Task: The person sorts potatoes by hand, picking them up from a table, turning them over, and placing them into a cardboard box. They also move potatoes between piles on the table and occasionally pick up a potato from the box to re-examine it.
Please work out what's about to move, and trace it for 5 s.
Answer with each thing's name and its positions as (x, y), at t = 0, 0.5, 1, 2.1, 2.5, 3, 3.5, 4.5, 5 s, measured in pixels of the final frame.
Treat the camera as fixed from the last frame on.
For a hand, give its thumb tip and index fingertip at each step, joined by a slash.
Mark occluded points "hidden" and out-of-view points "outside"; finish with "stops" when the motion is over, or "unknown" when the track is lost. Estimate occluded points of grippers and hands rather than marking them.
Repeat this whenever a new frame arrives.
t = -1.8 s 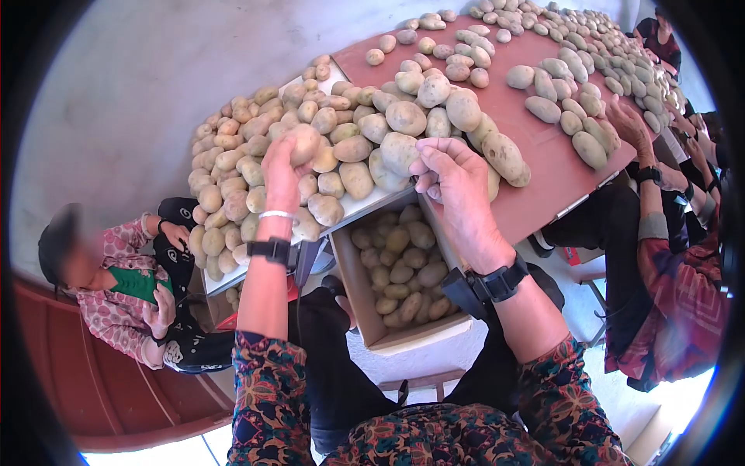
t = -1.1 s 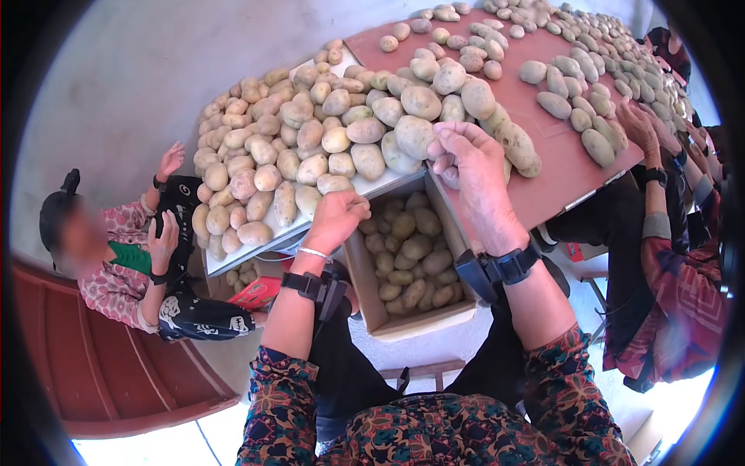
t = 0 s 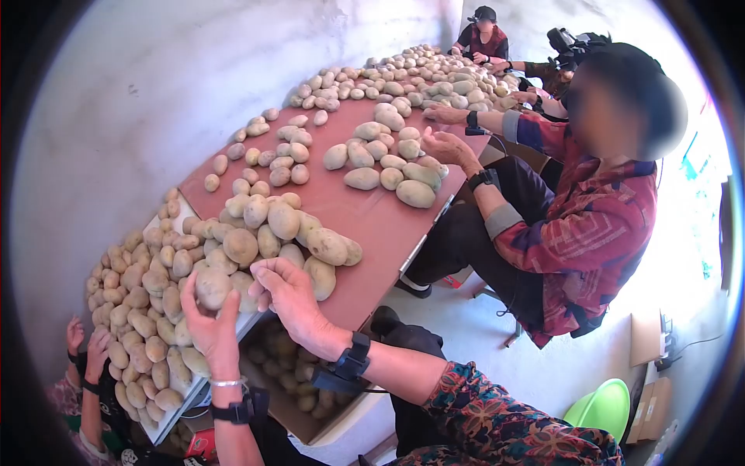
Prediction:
pale round potato: (212, 287) (215, 333) (215, 337) (221, 337) (275, 369) stops
round brownish potato: (240, 246) (240, 246) (240, 246) (240, 246) (240, 246) (240, 246) (242, 245) (228, 346) (223, 339)
left hand: (234, 295)/(200, 274) (182, 339)/(206, 320) (182, 343)/(213, 332) (187, 342)/(213, 331) (260, 355)/(263, 373) (239, 342)/(238, 341) (247, 261)/(240, 233) (208, 356)/(216, 340) (231, 367)/(195, 337)
right hand: (257, 268)/(252, 272) (227, 334)/(226, 328) (222, 347)/(225, 335) (232, 350)/(228, 335) (240, 328)/(237, 313) (271, 252)/(264, 251) (284, 242)/(274, 242) (220, 336)/(239, 352) (215, 346)/(209, 324)

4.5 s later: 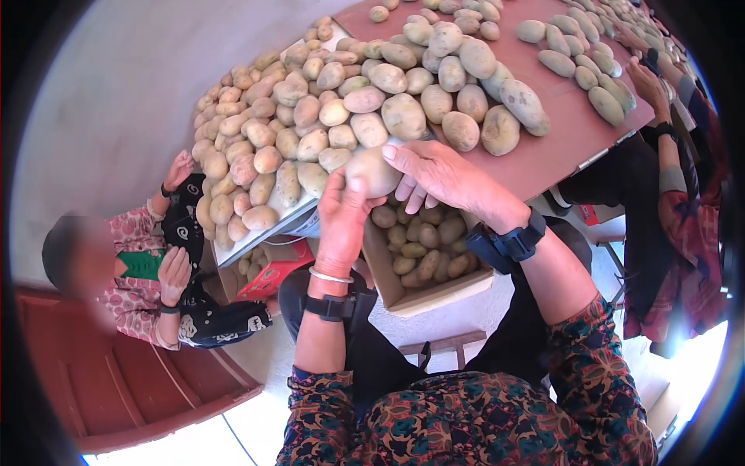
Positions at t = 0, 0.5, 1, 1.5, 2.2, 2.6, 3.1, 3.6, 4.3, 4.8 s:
round brownish potato: (372, 171) (369, 162) (378, 181) (395, 258) (409, 282) stops
pale oval potato: (477, 58) (477, 58) (477, 58) (477, 58) (477, 58) (477, 58) (480, 51) (427, 80) (419, 220) (427, 243)
left hand: (353, 174)/(364, 160) (379, 194)/(340, 148) (388, 201)/(365, 168) (395, 254)/(382, 247) (395, 218)/(387, 217) (398, 216)/(391, 212) (391, 217)/(386, 213) (382, 218)/(374, 213) (360, 214)/(354, 208) (351, 212)/(348, 208)
right hand: (387, 150)/(393, 180) (376, 160)/(367, 136) (382, 164)/(386, 161) (414, 137)/(415, 135) (545, 51)/(533, 48) (506, 49)/(513, 39) (475, 57)/(490, 36) (427, 54)/(420, 67) (401, 228)/(420, 214) (378, 142)/(378, 137)

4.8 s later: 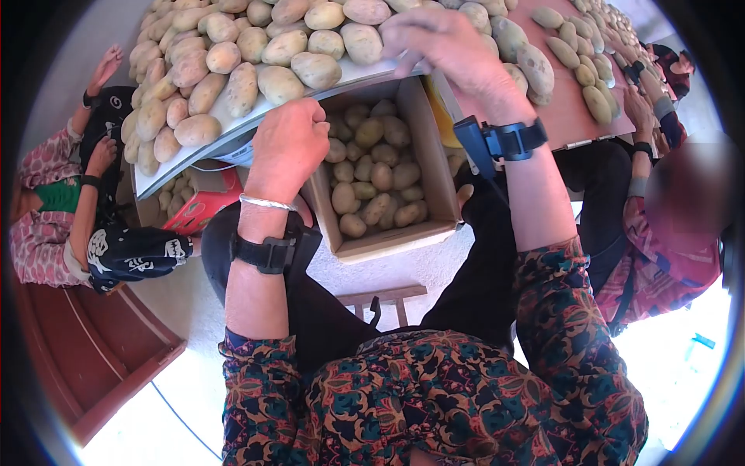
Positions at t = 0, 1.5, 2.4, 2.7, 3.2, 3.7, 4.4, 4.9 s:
oblong potato with dark spots: (536, 70) (440, 27) (523, 53) (522, 57) (468, 40) (379, 105) (382, 172) hidden
left hand: (320, 125)/(315, 121) (314, 133)/(312, 125) (319, 150)/(322, 129) (313, 145)/(325, 129) (370, 96)/(376, 82) (369, 76)/(371, 86) (377, 163)/(375, 157) (351, 143)/(353, 136)
right hand: (393, 43)/(386, 42) (424, 23)/(438, 13) (510, 43)/(520, 27) (517, 61)/(529, 46) outside/(451, 5) (370, 41)/(399, 61) (446, 9)/(450, 35) (466, 0)/(453, 17)

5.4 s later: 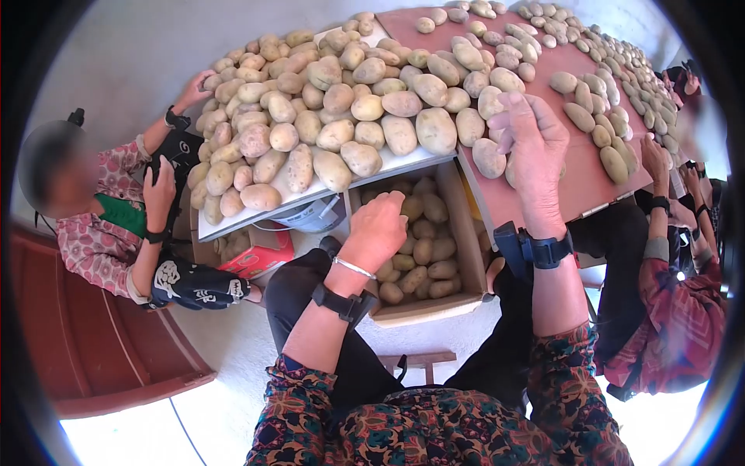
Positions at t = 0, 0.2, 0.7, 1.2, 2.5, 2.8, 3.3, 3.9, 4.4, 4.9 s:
long greenish potato: (526, 118) (526, 118) (526, 118) (526, 118) (540, 113) (493, 124) (432, 222) hidden hidden hidden
small grayish potato: (550, 159) (550, 159) (550, 159) (550, 159) (550, 159) (550, 159) (550, 159) (550, 159) (547, 158) (535, 141)
left hand: (401, 220)/(399, 201) (404, 218)/(402, 198) (397, 203)/(394, 186) (402, 202)/(400, 185) (407, 204)/(406, 191) (410, 181)/(405, 185) (441, 227)/(421, 229) (401, 238)/(399, 236) (404, 235)/(400, 230) (404, 233)/(399, 228)
right hand: (514, 96)/(498, 99) (529, 95)/(511, 95) (562, 92)/(547, 89) (564, 128)/(568, 126) (564, 114)/(548, 113) (531, 116)/(507, 117) (443, 189)/(449, 188) (568, 109)/(562, 114) (545, 138)/(542, 138) (534, 139)/(541, 128)

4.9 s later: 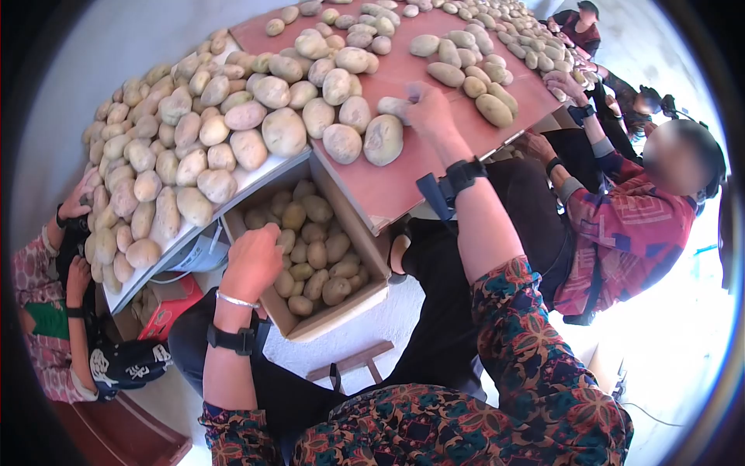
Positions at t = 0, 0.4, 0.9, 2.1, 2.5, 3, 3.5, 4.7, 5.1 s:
small grayish potato: (395, 110) (378, 100) (373, 105) stops
round scuffed potato: (383, 140) (383, 140) (392, 148) (297, 238) (301, 278) stops
large round greenish potato: (284, 132) (284, 132) (284, 132) (284, 132) (284, 132) (284, 132) (281, 132) (282, 125) (260, 154)
left hand: (278, 247)/(273, 244) (281, 247)/(277, 240) (276, 248)/(273, 238) (256, 239)/(254, 230) (250, 242)/(250, 235) (254, 252)/(256, 245) (276, 250)/(276, 242) (260, 203)/(245, 174) (262, 190)/(251, 170)
right hand: (393, 107)/(401, 95) (376, 101)/(395, 95) (380, 123)/(397, 111) (273, 246)/(268, 220) (301, 230)/(306, 208) (351, 105)/(352, 110) (287, 151)/(270, 129) (275, 123)/(282, 101) (257, 123)/(260, 127)

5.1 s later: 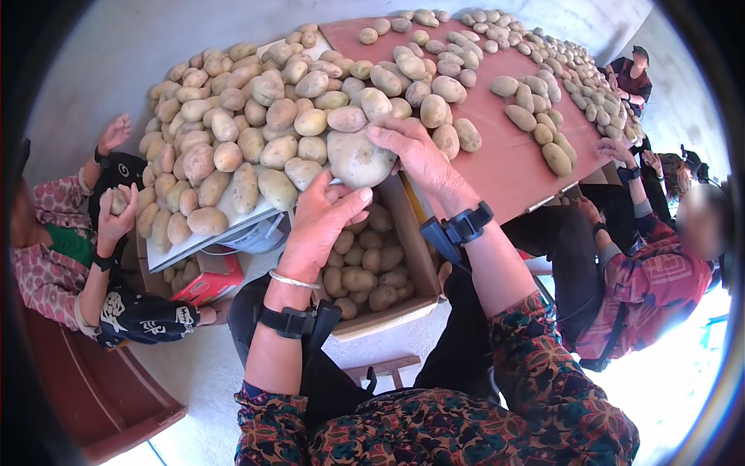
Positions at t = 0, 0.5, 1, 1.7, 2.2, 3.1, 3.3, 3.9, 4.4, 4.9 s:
large round greenish potato: (360, 156) (355, 207) (375, 249) hidden hidden hidden hidden hidden hidden hidden
left hand: (368, 190)/(351, 169) (362, 211)/(341, 196) (376, 246)/(356, 244) (338, 218)/(331, 215) (294, 211)/(286, 204) (271, 226)/(244, 199) (303, 207)/(278, 181) (297, 202)/(291, 198) (286, 188)/(280, 183) (283, 191)/(277, 186)
right hand: (373, 129)/(367, 132) (368, 142)/(363, 147) (368, 153)/(366, 147) (351, 146)/(346, 142) (357, 142)/(353, 133) (358, 139)/(352, 128) (363, 135)/(352, 122) (362, 159)/(371, 150) (354, 132)/(349, 110) (346, 128)/(358, 110)

